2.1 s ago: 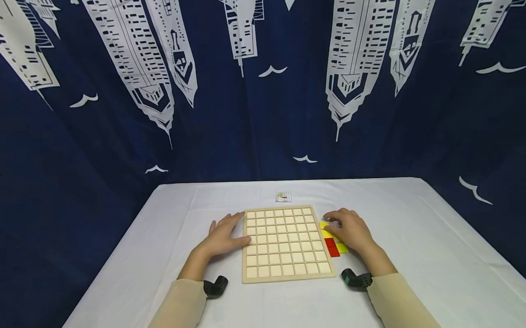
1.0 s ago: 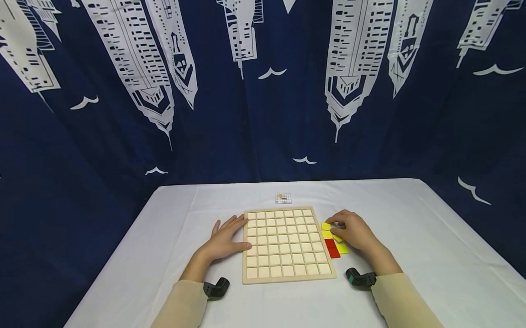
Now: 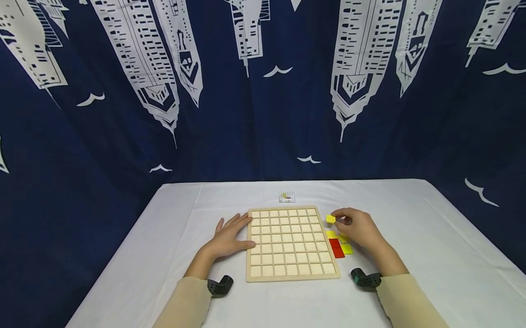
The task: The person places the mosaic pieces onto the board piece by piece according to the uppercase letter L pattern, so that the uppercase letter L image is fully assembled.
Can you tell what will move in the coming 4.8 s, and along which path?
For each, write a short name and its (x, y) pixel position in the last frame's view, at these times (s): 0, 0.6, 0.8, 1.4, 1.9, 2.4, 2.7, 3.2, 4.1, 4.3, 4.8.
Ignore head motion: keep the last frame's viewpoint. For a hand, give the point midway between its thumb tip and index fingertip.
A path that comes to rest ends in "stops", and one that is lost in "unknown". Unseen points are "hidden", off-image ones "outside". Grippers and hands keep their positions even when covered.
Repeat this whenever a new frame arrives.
yellow square tile: (330, 219) (312, 210) (303, 211) (284, 218) (276, 220) stops
right hand: (339, 220) (322, 212) (314, 211) (293, 218) (285, 219) (283, 220) (283, 220) (284, 218) (322, 209) (327, 212) (334, 228)

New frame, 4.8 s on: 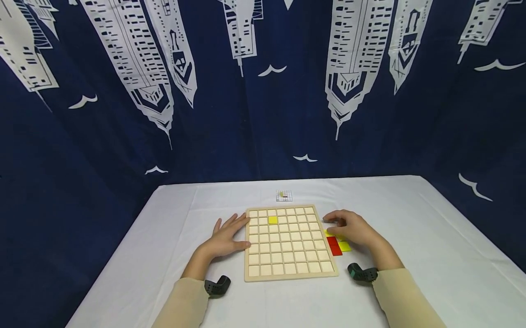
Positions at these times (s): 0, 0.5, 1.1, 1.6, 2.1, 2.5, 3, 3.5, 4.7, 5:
yellow square tile: (328, 234) (328, 234) (329, 231) (330, 228) (328, 222) (324, 220) (315, 218) (298, 218) (276, 225) (275, 226)
right hand: (331, 226) (332, 228) (333, 227) (334, 228) (332, 223) (328, 220) (320, 218) (303, 220) (281, 227) (280, 228)

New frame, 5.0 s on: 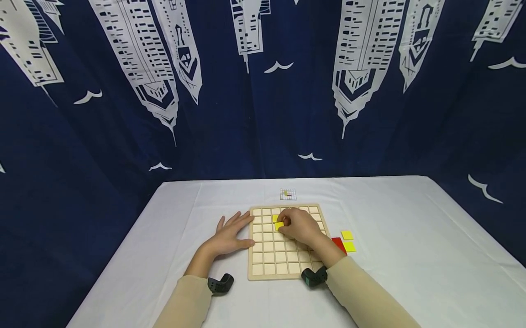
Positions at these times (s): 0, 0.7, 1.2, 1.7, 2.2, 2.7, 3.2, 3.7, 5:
yellow square tile: (348, 235) (348, 235) (348, 235) (348, 235) (348, 235) (348, 235) (348, 235) (344, 233) (333, 220)
right hand: (284, 227) (284, 230) (291, 225) (311, 215) (332, 212) (350, 225) (351, 234) (350, 234) (339, 221)

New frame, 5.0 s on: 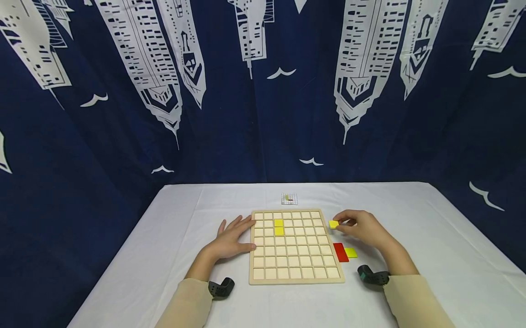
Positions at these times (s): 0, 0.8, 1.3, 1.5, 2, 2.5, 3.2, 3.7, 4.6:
yellow square tile: (334, 224) (316, 224) (303, 230) (298, 233) (288, 239) (284, 239) stops
right hand: (340, 226) (323, 226) (310, 231) (305, 234) (295, 239) (291, 241) (288, 244) (292, 238) (324, 223)

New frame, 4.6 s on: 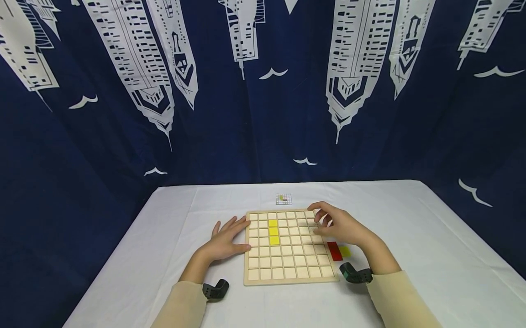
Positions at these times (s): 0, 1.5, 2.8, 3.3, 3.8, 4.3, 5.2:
yellow square tile: (345, 251) (342, 247) (336, 232) (327, 227) (314, 229) (298, 236) (281, 246)
right hand: (317, 222) (347, 247) (342, 234) (332, 229) (318, 230) (303, 238) (287, 249)

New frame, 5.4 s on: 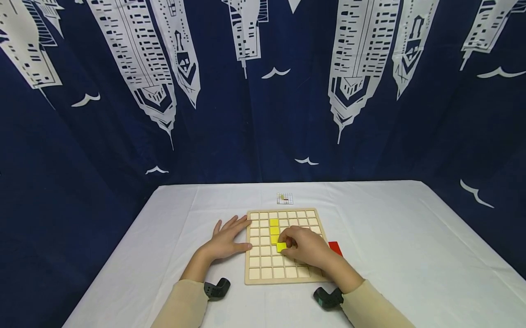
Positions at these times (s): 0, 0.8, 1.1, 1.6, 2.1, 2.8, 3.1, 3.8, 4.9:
red square tile: (334, 245) (334, 245) (334, 245) (334, 245) (334, 245) (334, 245) (332, 244) (332, 241) (315, 237)
right hand: (287, 248) (285, 251) (286, 250) (304, 235) (324, 235) (340, 244) (339, 243) (339, 243) (322, 239)

